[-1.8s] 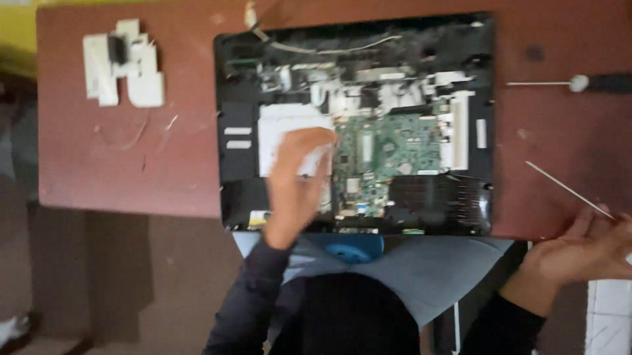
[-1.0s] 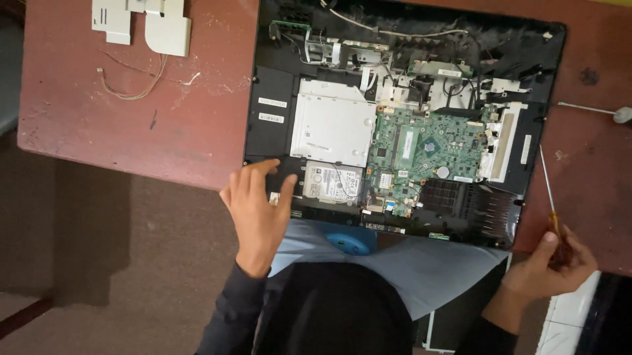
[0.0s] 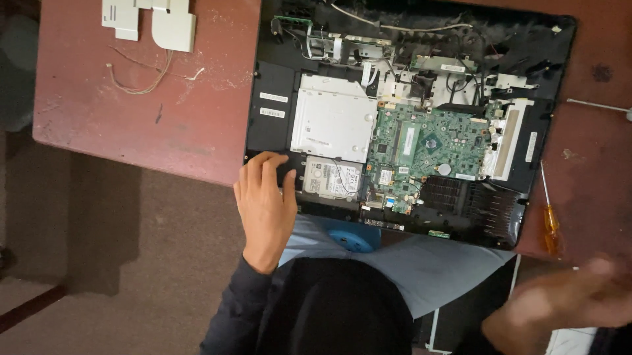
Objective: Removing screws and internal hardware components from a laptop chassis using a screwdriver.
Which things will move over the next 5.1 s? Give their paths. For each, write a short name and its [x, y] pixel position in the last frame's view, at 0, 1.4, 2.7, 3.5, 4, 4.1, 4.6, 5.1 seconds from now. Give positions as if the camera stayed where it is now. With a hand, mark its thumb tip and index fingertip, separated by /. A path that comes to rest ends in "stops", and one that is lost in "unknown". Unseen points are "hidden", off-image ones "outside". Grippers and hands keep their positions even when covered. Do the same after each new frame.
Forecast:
left hand: [291, 172]/[286, 160] [293, 166]/[292, 170] [295, 169]/[293, 175] [291, 168]/[293, 178] [292, 166]/[293, 173] stops

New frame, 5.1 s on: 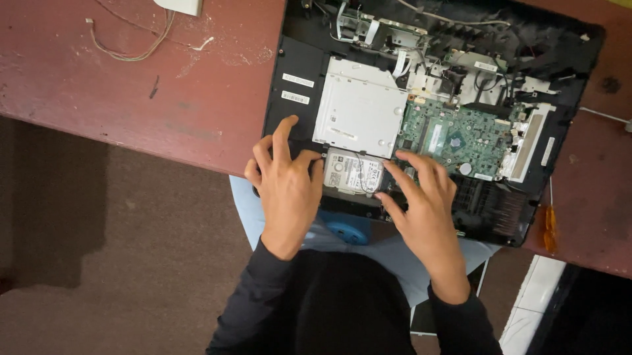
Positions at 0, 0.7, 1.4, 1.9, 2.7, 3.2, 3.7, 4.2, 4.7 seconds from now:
left hand: [314, 163]/[314, 168] [314, 169]/[313, 175] [314, 167]/[314, 174] [315, 166]/[314, 173] [313, 165]/[316, 174] [309, 165]/[313, 176] [339, 182]/[319, 167] [317, 169]/[315, 166] [333, 169]/[323, 168]
right hand: [381, 192]/[385, 167] [386, 189]/[390, 171] [390, 187]/[387, 172] [391, 189]/[388, 173] [388, 194]/[387, 172] [382, 192]/[384, 171] [395, 190]/[389, 166] [393, 188]/[388, 172] [386, 187]/[387, 169]

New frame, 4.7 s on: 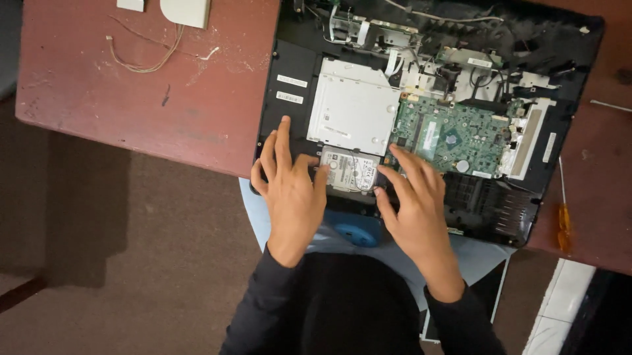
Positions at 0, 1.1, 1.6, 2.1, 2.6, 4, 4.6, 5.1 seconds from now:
left hand: [325, 170]/[315, 169] [314, 165]/[312, 168] [305, 162]/[306, 172] [310, 165]/[309, 169] [314, 167]/[312, 169] [322, 161]/[314, 171] [316, 168]/[313, 169] [313, 170]/[312, 166]
right hand: [378, 187]/[378, 169] [380, 188]/[381, 169] [375, 192]/[380, 168] [372, 194]/[381, 171] [379, 195]/[385, 171] [355, 183]/[382, 171] [363, 182]/[381, 168] [353, 187]/[379, 164]

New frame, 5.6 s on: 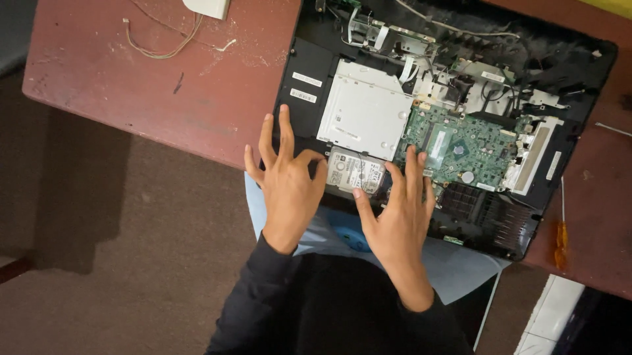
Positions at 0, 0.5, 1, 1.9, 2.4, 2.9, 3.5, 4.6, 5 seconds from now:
left hand: [320, 165]/[319, 167] [316, 165]/[315, 167] [310, 165]/[310, 169] [315, 165]/[315, 165] [344, 172]/[324, 156] [341, 204]/[324, 154] [343, 197]/[322, 157] [345, 189]/[315, 160] [308, 173]/[306, 146]
right hand: [356, 189]/[386, 165] [358, 190]/[387, 168] [360, 193]/[383, 172] [369, 195]/[385, 173] [348, 219]/[383, 167] stops

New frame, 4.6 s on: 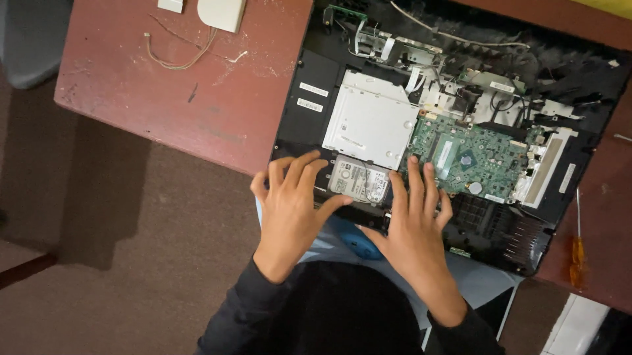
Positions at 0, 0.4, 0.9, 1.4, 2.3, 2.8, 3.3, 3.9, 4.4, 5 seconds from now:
left hand: [352, 197]/[323, 168] [315, 181]/[314, 154] [322, 166]/[325, 145] [326, 164]/[332, 147] [326, 167]/[331, 139] [329, 168]/[331, 143] [331, 165]/[325, 157] [346, 186]/[329, 165] [350, 188]/[331, 168] [350, 183]/[337, 173]
right hand: [359, 227]/[392, 174] [360, 226]/[392, 175] [360, 226]/[393, 176] [359, 227]/[393, 176] [359, 226]/[392, 176] [359, 227]/[393, 175] [367, 219]/[385, 193] [408, 173]/[408, 177] [418, 169]/[414, 175] [422, 164]/[419, 170]

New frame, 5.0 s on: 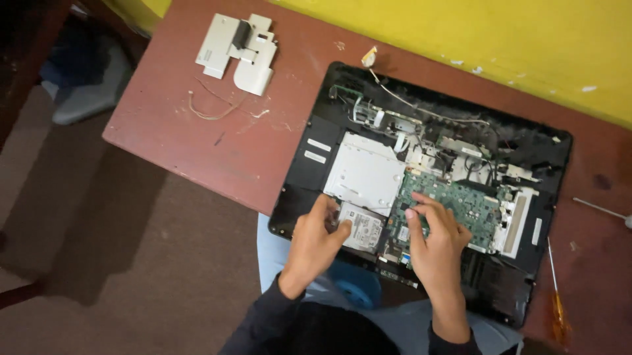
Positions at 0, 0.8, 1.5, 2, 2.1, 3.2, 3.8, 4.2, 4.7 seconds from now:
silver 2.5-inch hard drive: [359, 228] [356, 227] [358, 224] [344, 220] [344, 220] [255, 136] [286, 83] [292, 82] [294, 82]
left hand: [348, 223]/[336, 214] [350, 225]/[336, 205] [349, 220]/[329, 204] [333, 217]/[316, 212] [333, 216]/[316, 212] [258, 151]/[235, 135] [296, 106]/[270, 85] [300, 109]/[274, 79] [303, 106]/[279, 82]
right hand: [410, 211]/[408, 217] [400, 218]/[400, 217] [390, 231]/[399, 218] [389, 231]/[400, 217] [388, 231]/[401, 217] [389, 234]/[396, 220] stops

